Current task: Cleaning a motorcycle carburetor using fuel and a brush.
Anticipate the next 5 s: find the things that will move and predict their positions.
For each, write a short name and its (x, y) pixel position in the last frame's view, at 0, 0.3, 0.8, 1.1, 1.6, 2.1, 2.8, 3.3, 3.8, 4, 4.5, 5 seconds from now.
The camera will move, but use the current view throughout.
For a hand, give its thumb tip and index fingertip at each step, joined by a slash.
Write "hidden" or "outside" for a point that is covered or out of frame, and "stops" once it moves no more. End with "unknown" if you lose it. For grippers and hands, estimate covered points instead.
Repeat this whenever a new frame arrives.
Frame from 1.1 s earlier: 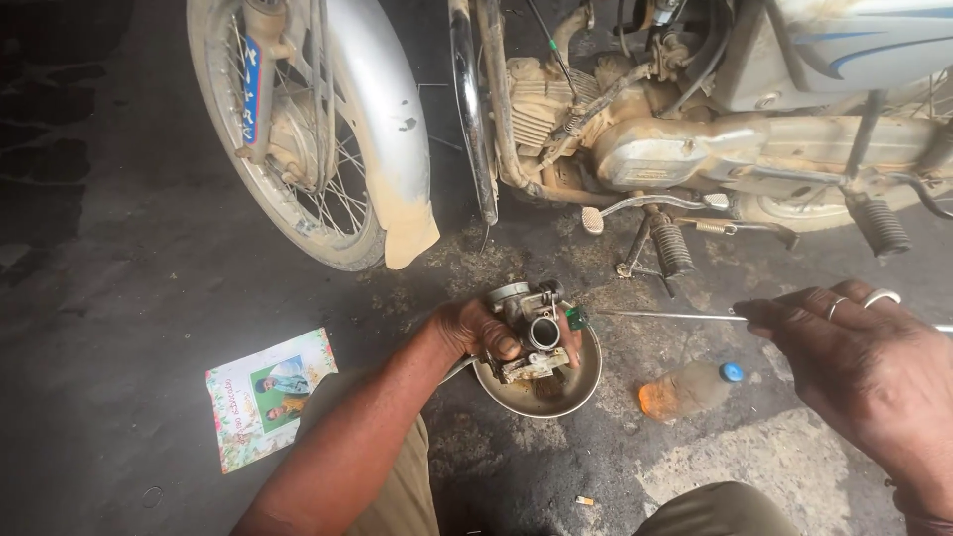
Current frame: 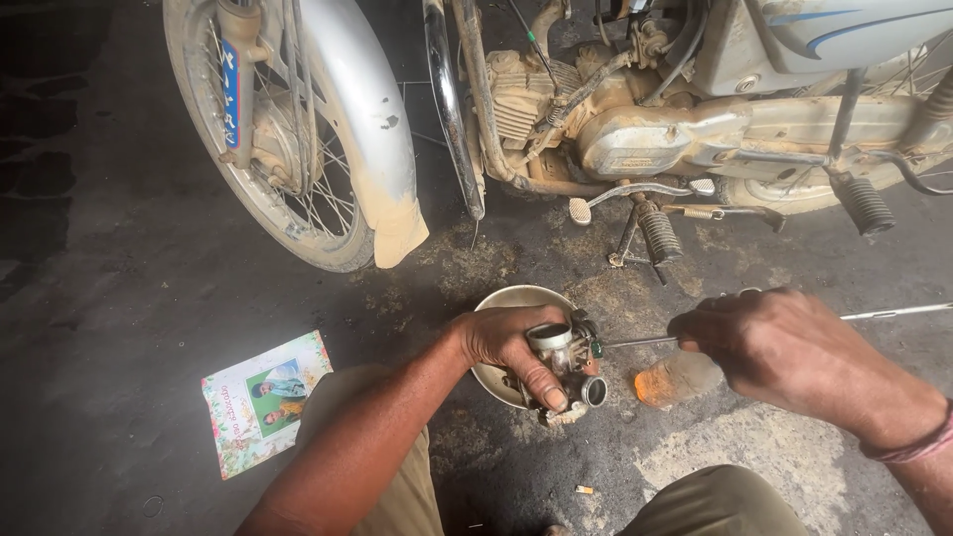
metal carburetor with hose: (561, 365) (572, 287) (571, 254) (552, 231) (536, 231) (533, 232) (533, 233) (539, 231) (493, 220) (471, 229) (528, 246) (521, 244)
long screwdriver with green handle: (767, 328) (678, 187) (837, 175) (615, 309) (606, 351) (603, 348) (605, 350) (604, 353) (562, 325) (555, 333) (590, 368) (580, 364)
left hand: (551, 399)/(577, 381) (571, 304)/(599, 291) (588, 245)/(595, 246) (566, 227)/(565, 217) (543, 205)/(548, 212) (541, 205)/(548, 210) (541, 204)/(544, 212) (550, 208)/(553, 212) (495, 213)/(500, 209) (474, 218)/(483, 222) (545, 226)/(547, 225) (541, 224)/(546, 225)
right hand: (701, 334)/(671, 331) (644, 260)/(650, 225) (763, 240)/(744, 231) (643, 412)/(647, 391) (641, 445)/(654, 429) (638, 441)/(649, 426) (635, 444)/(654, 420) (638, 441)/(646, 426) (572, 416)/(583, 397) (585, 420)/(577, 409) (621, 455)/(623, 444) (615, 452)/(611, 442)

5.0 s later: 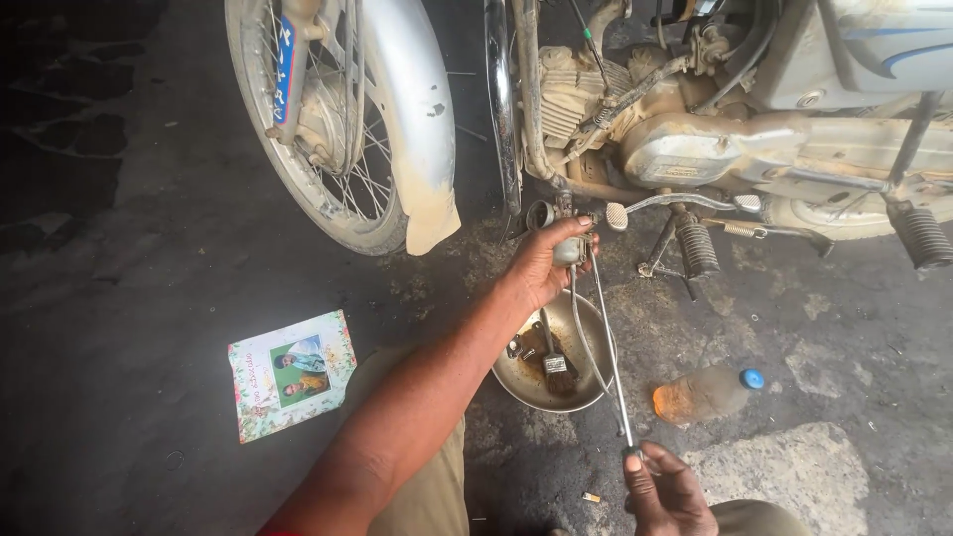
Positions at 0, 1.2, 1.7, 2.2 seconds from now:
metal carburetor with hose: (564, 240) (579, 246) (581, 262) (586, 266)
long screwdriver with green handle: (614, 365) (685, 383) (662, 252) (658, 263)
left hand: (588, 221)/(591, 222) (595, 229)/(597, 229) (594, 268)/(608, 245) (601, 275)/(611, 249)
right hand: (645, 455)/(640, 446) (652, 467)/(671, 460) (609, 296)/(619, 289) (613, 300)/(620, 290)

